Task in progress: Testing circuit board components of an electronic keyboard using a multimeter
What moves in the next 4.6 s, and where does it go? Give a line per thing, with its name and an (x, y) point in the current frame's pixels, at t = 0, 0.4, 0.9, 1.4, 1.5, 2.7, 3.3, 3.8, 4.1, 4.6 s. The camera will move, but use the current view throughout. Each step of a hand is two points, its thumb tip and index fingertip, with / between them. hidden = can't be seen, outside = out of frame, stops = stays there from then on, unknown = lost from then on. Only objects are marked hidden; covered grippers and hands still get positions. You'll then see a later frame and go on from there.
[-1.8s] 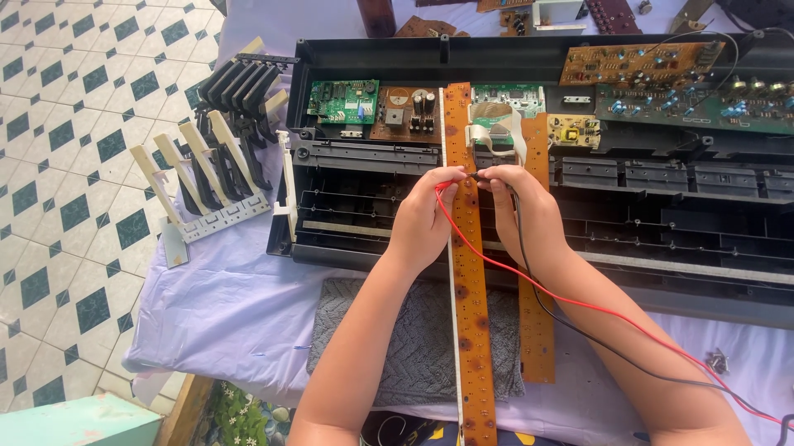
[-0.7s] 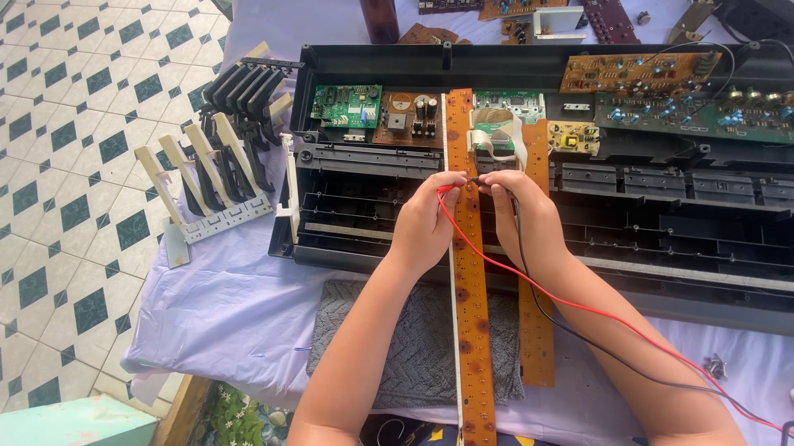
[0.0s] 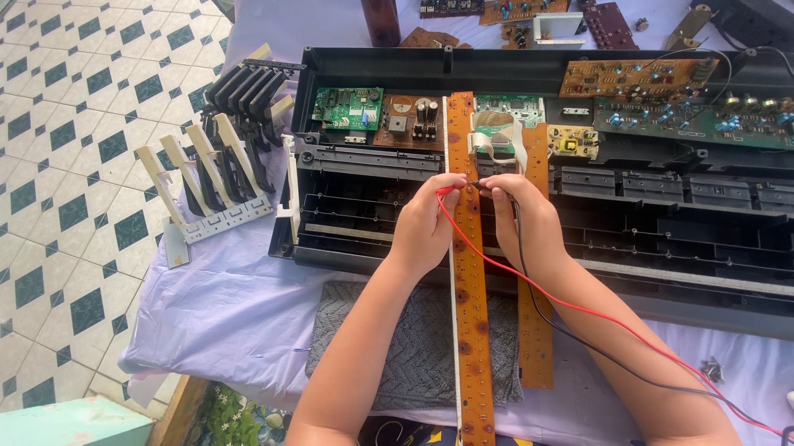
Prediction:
right hand: (497, 186)/(486, 185) (497, 186)/(486, 185) (496, 187)/(486, 185) (496, 186)/(486, 184) (496, 186)/(486, 184) (503, 180)/(491, 181) (510, 175)/(497, 177) (517, 171)/(501, 175) stops

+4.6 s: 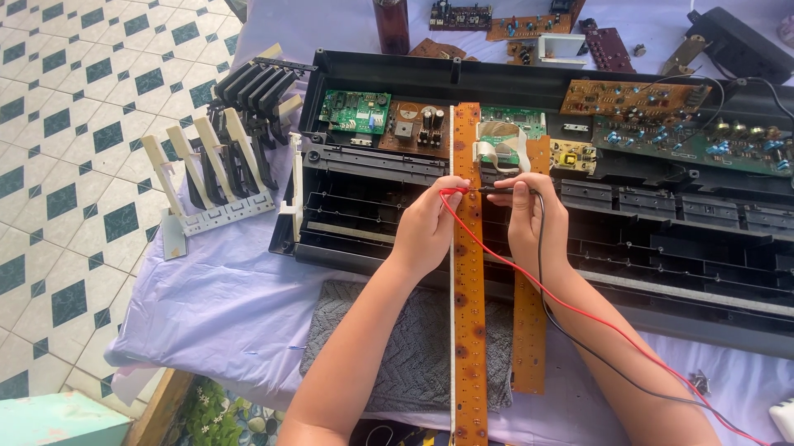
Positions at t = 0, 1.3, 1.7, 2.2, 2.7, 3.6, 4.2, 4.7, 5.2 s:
black multimeter probe: (506, 191) (507, 190) (507, 191) (505, 191) (502, 191) (492, 203) stops
right hand: (526, 180)/(509, 184) (529, 178)/(515, 182) (529, 179)/(515, 184) (525, 181)/(512, 185) (516, 184)/(504, 186) (485, 199)/(479, 194) (486, 195)/(481, 193) (486, 197)/(481, 197) (485, 197)/(480, 199)

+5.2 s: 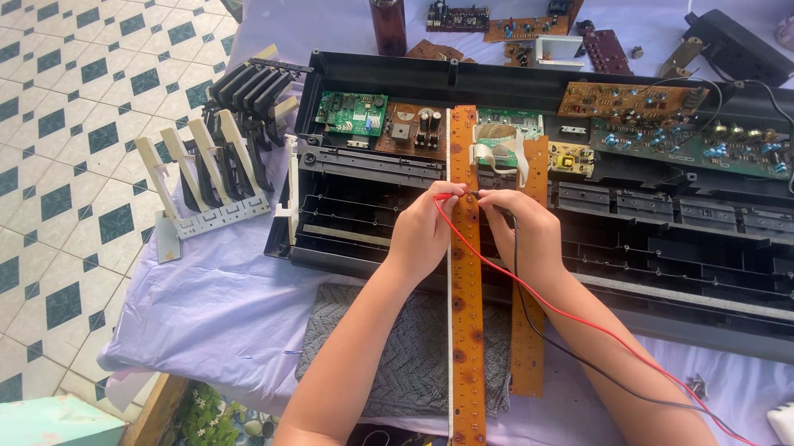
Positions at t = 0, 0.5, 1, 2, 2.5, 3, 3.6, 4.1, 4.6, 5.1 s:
black multimeter probe: (496, 206) (490, 210) (467, 211) (483, 211) (467, 211) (493, 205) (471, 209) (468, 211) (478, 213) (468, 209)
right hand: (484, 200)/(479, 202) (481, 204)/(472, 206) (467, 227)/(452, 224) (479, 206)/(467, 204) (473, 224)/(454, 217) (487, 202)/(479, 197) (472, 221)/(460, 215) (473, 224)/(456, 218) (476, 214)/(466, 207) (472, 224)/(459, 215)

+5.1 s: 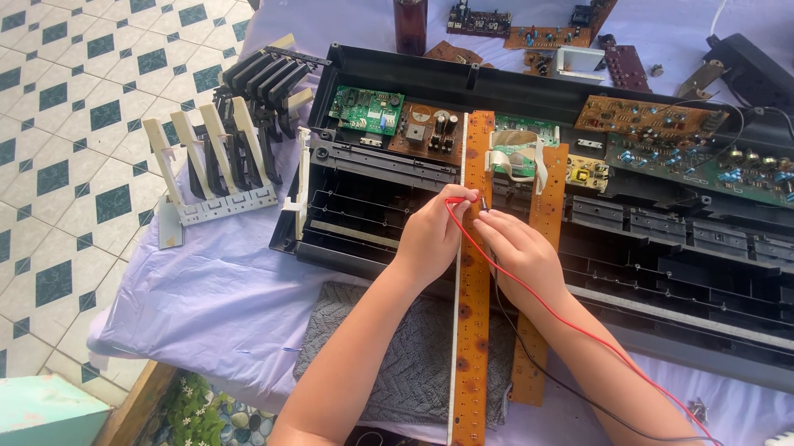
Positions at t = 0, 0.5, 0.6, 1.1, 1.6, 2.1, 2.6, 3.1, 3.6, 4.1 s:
black multimeter probe: (485, 216) (498, 220) (511, 216) (517, 212) (509, 216) (489, 218) (499, 223) (493, 219) (487, 218) (486, 219)
right hand: (487, 231)/(476, 221) (495, 220)/(486, 213) (500, 214)/(494, 210) (504, 207)/(511, 205) (499, 210)/(494, 209) (483, 235)/(477, 231) (499, 225)/(488, 222) (492, 225)/(484, 223) (484, 235)/(478, 229) (477, 237)/(477, 232)

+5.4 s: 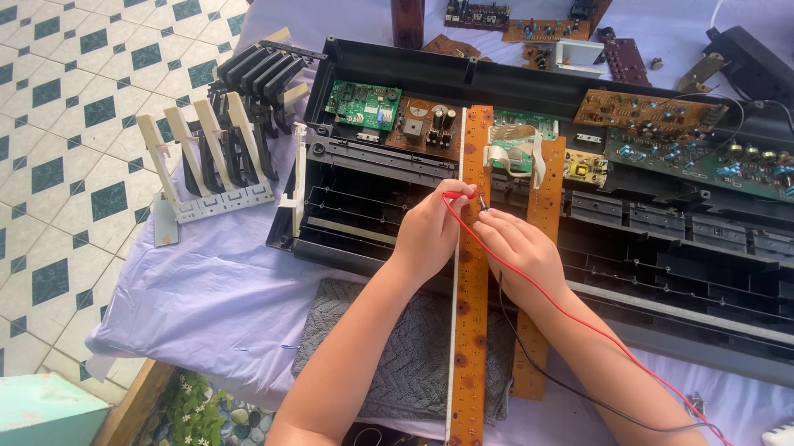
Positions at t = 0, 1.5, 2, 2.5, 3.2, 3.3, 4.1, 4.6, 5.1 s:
red multimeter probe: (454, 193) (458, 196) (466, 201) (458, 204) (459, 199) (460, 200) (464, 206) stops
black multimeter probe: (485, 213) (516, 217) (520, 209) (516, 210) (517, 211) (519, 212) (509, 222) (515, 226) (513, 228)
left hand: (462, 195)/(469, 195) (465, 197)/(472, 197) (469, 202)/(478, 203) (463, 202)/(470, 205) (459, 198)/(468, 201) (460, 199)/(470, 201) (469, 209)/(476, 208) (462, 208)/(471, 208) (466, 210)/(477, 209)
right hand: (480, 234)/(474, 222) (497, 210)/(503, 209) (499, 205)/(502, 200) (502, 202)/(504, 205) (504, 206)/(504, 209) (503, 208)/(505, 209) (494, 217)/(497, 215) (500, 220)/(502, 221) (499, 221)/(502, 222)

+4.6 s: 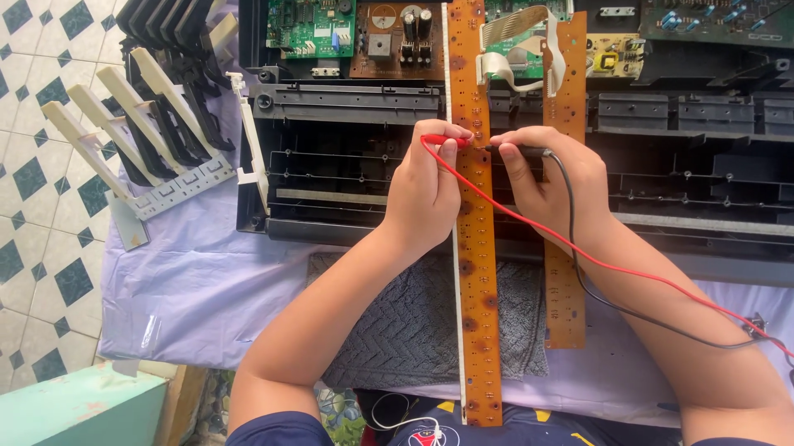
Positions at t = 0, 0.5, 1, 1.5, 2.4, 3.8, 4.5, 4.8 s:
black multimeter probe: (524, 150) (522, 152) (520, 153) (525, 150) (524, 150) (519, 164) stops
left hand: (447, 141)/(460, 139) (453, 144)/(467, 139) (454, 142)/(465, 138) (455, 144)/(465, 141) (453, 143)/(462, 138) (463, 151)/(470, 149) stops
right hand: (502, 145)/(505, 145) (502, 146)/(507, 146) (500, 147)/(506, 147) (502, 145)/(509, 147) (503, 145)/(509, 147) (496, 156)/(501, 161) stops

